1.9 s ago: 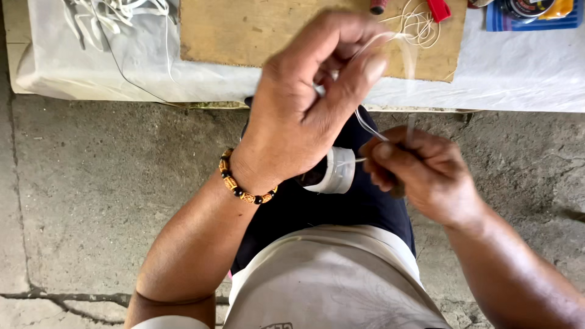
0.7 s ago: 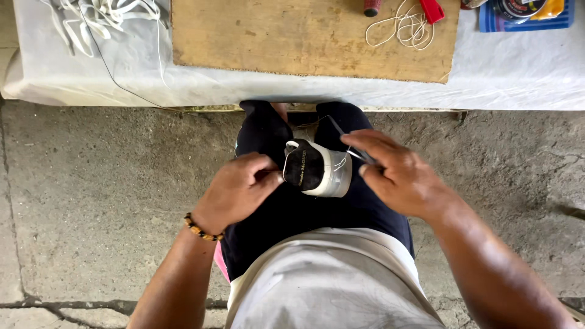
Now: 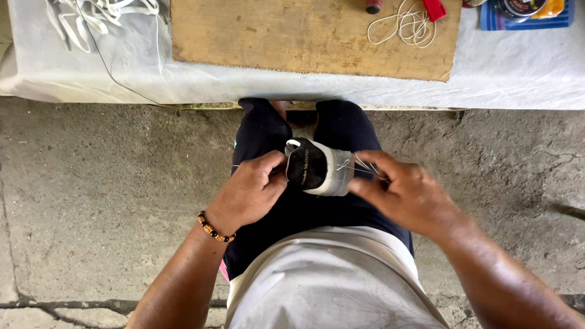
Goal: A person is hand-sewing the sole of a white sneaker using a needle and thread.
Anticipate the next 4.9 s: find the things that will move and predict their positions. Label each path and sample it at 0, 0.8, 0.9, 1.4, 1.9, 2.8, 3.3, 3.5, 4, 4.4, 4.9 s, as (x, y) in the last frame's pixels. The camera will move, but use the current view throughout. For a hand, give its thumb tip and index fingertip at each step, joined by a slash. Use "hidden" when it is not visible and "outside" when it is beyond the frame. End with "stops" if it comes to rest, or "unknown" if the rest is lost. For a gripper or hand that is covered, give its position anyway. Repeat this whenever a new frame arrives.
white sneaker with black heel: (318, 168) (316, 167) (316, 167) (324, 163) (323, 165) (327, 163) (327, 161) (327, 160) (327, 163) (325, 161) (329, 164)
sewing awl with hooked needle: (375, 174) (360, 153) (380, 149) (380, 169) (377, 172) (368, 161) (360, 157) (355, 155) hidden hidden hidden
white sewing thread: (355, 164) (344, 171) (344, 164) (360, 154) (365, 167) (361, 160) (354, 153) (354, 153) (354, 153) (239, 156) (241, 154)
left hand: (284, 176)/(289, 169) (267, 159)/(250, 166) (288, 177)/(272, 167) (327, 180)/(327, 171) (318, 177)/(326, 170) (324, 177)/(331, 169) (326, 175)/(326, 179) (326, 173)/(327, 173) (327, 173)/(321, 178) (289, 168)/(282, 156) (296, 166)/(299, 166)
right hand: (358, 186)/(358, 162) (340, 176)/(359, 170) (356, 160)/(363, 153) (392, 184)/(381, 166) (391, 191)/(369, 168) (395, 178)/(372, 160) (385, 170)/(362, 159) (380, 167)/(357, 160) (372, 161)/(368, 169) (380, 165)/(371, 161) (368, 164)/(365, 158)

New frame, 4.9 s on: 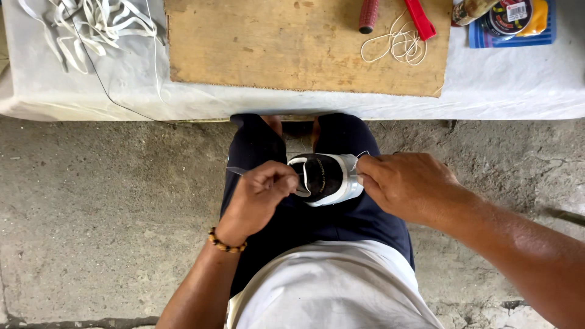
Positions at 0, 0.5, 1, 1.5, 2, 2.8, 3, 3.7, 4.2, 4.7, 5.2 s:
sewing awl with hooked needle: hidden hidden (440, 160) (384, 158) (380, 187) (363, 179) (375, 192) (391, 197) (404, 194) (381, 194) (379, 200)
white sewing thread: (239, 170) (297, 184) (255, 175) (362, 159) (352, 173) (343, 173) (350, 182) (360, 180) (363, 179) (357, 173) (357, 176)
left hand: (294, 182)/(297, 181) (281, 184)/(287, 184) (322, 188)/(327, 190) (312, 180)/(312, 185) (278, 171)/(270, 179) (270, 156)/(269, 141) (281, 158)/(281, 144) (341, 182)/(349, 169) (330, 166)/(337, 153) (285, 173)/(286, 169) (291, 174)/(294, 174)
right hand: (365, 178)/(361, 171) (363, 176)/(358, 167) (356, 181)/(363, 176) (349, 179)/(397, 172) (376, 177)/(366, 194) (363, 185)/(353, 178) (372, 196)/(364, 186) (386, 198)/(369, 192) (393, 204)/(395, 181) (388, 202)/(374, 188) (388, 208)/(376, 196)

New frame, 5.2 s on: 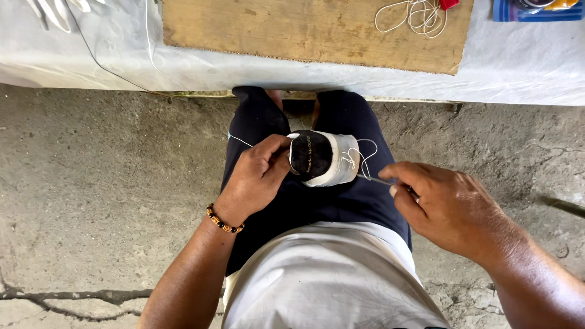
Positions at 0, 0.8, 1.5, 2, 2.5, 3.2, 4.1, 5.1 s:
white sneaker with black heel: (324, 158) (324, 159) (323, 159) (323, 158) (340, 160) (322, 158) (309, 141) (323, 159)
sewing awl with hooked needle: (384, 183) (379, 171) (373, 169) (394, 177) (413, 168) (411, 177) (396, 225) (365, 157)
white sewing thread: (362, 157) (362, 154) (359, 153) (363, 156) (376, 152) (371, 155) (370, 166) (360, 153)
left hand: (293, 153)/(297, 153) (295, 153)/(296, 151) (293, 152)/(298, 149) (282, 139)/(292, 126) (340, 168)/(351, 136) (291, 161)/(299, 145) (367, 161)/(372, 160) (292, 159)/(297, 151)
right hand: (393, 192)/(381, 179) (397, 182)/(380, 167) (385, 172)/(371, 163) (396, 177)/(379, 177) (417, 169)/(401, 159) (419, 187)/(410, 176) (398, 226)/(388, 213) (380, 156)/(365, 155)

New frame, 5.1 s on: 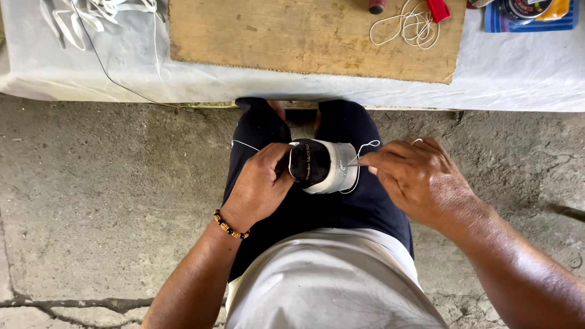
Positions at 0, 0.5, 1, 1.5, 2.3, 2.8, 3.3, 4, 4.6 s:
white sneaker with black heel: (323, 166) (324, 166) (326, 167) (325, 166) (338, 170) stops
sewing awl with hooked needle: (364, 164) (366, 179) (371, 170) (378, 207) (412, 188) (401, 175) (410, 216) (436, 221) (379, 201)
white sewing thread: (358, 160) (355, 163) (353, 151) (354, 186) (377, 173) (381, 136) (413, 174) (442, 169) (376, 160)
left hand: (292, 166)/(297, 159) (311, 187)/(307, 182) (315, 178)/(307, 181) (315, 175)/(308, 179) (332, 173)/(331, 143) (382, 158)/(379, 151) (366, 164)/(371, 154) (369, 167)/(369, 165) (285, 136)/(295, 121)
right hand: (378, 163)/(363, 162) (371, 180)/(358, 179) (385, 173)/(376, 166) (381, 203)/(369, 203) (416, 194)/(401, 187) (365, 181)/(371, 182) (447, 195)/(428, 175) (507, 207)/(494, 217) (365, 176)/(358, 179)

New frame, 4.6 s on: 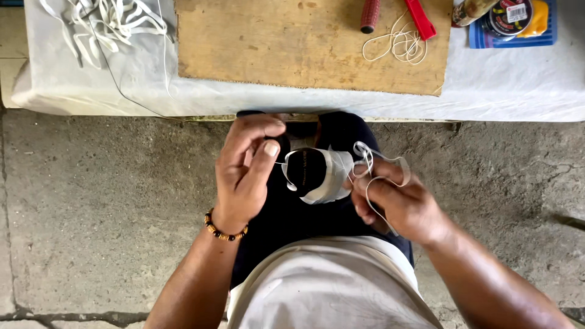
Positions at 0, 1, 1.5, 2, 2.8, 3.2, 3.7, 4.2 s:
white sneaker with black heel: (318, 175) (321, 171) (320, 168) (325, 167) (326, 168) (324, 168) (325, 167) (326, 159)
sewing awl with hooked needle: (375, 208) (365, 173) (368, 166) (383, 181) (387, 175) (378, 178) (369, 169) (362, 152)
white sewing thread: (370, 169) (359, 166) (366, 158) (372, 161) (364, 152) stops
left hand: (283, 146)/(293, 132) (283, 174)/(274, 171) (307, 191)/(296, 174) (326, 171)/(316, 175) (316, 171)/(322, 165) (316, 172)/(324, 167) (317, 174)/(324, 169) (322, 170)/(319, 175)
right hand: (360, 184)/(354, 187) (336, 184)/(361, 179) (353, 184)/(362, 179) (389, 197)/(375, 172) (414, 199)/(397, 169) (390, 191)/(368, 167) (392, 187)/(369, 165) (390, 161)/(368, 156)

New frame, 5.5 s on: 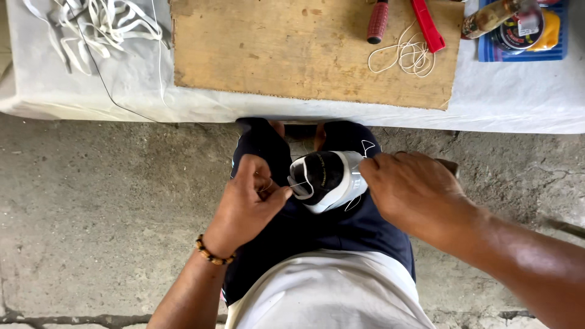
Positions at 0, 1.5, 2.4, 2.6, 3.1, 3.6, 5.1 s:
sewing awl with hooked needle: (443, 167) (450, 171) (384, 194) (366, 174) (365, 183) (415, 202) (427, 162)
white sewing thread: (294, 186) (363, 153) (363, 169) (357, 164) (354, 174) (377, 175) (379, 152)
left hand: (287, 192)/(272, 174) (313, 195)/(325, 195) (271, 168)/(257, 182) (252, 160)/(238, 179) (283, 178)/(285, 167) (281, 168)/(289, 153) (284, 188)/(278, 189)
right hand: (375, 179)/(376, 178) (360, 187)/(372, 182) (379, 186)/(367, 197) (373, 183)/(366, 177) (373, 190)/(365, 182) (414, 201)/(404, 194) (412, 159)/(425, 155)

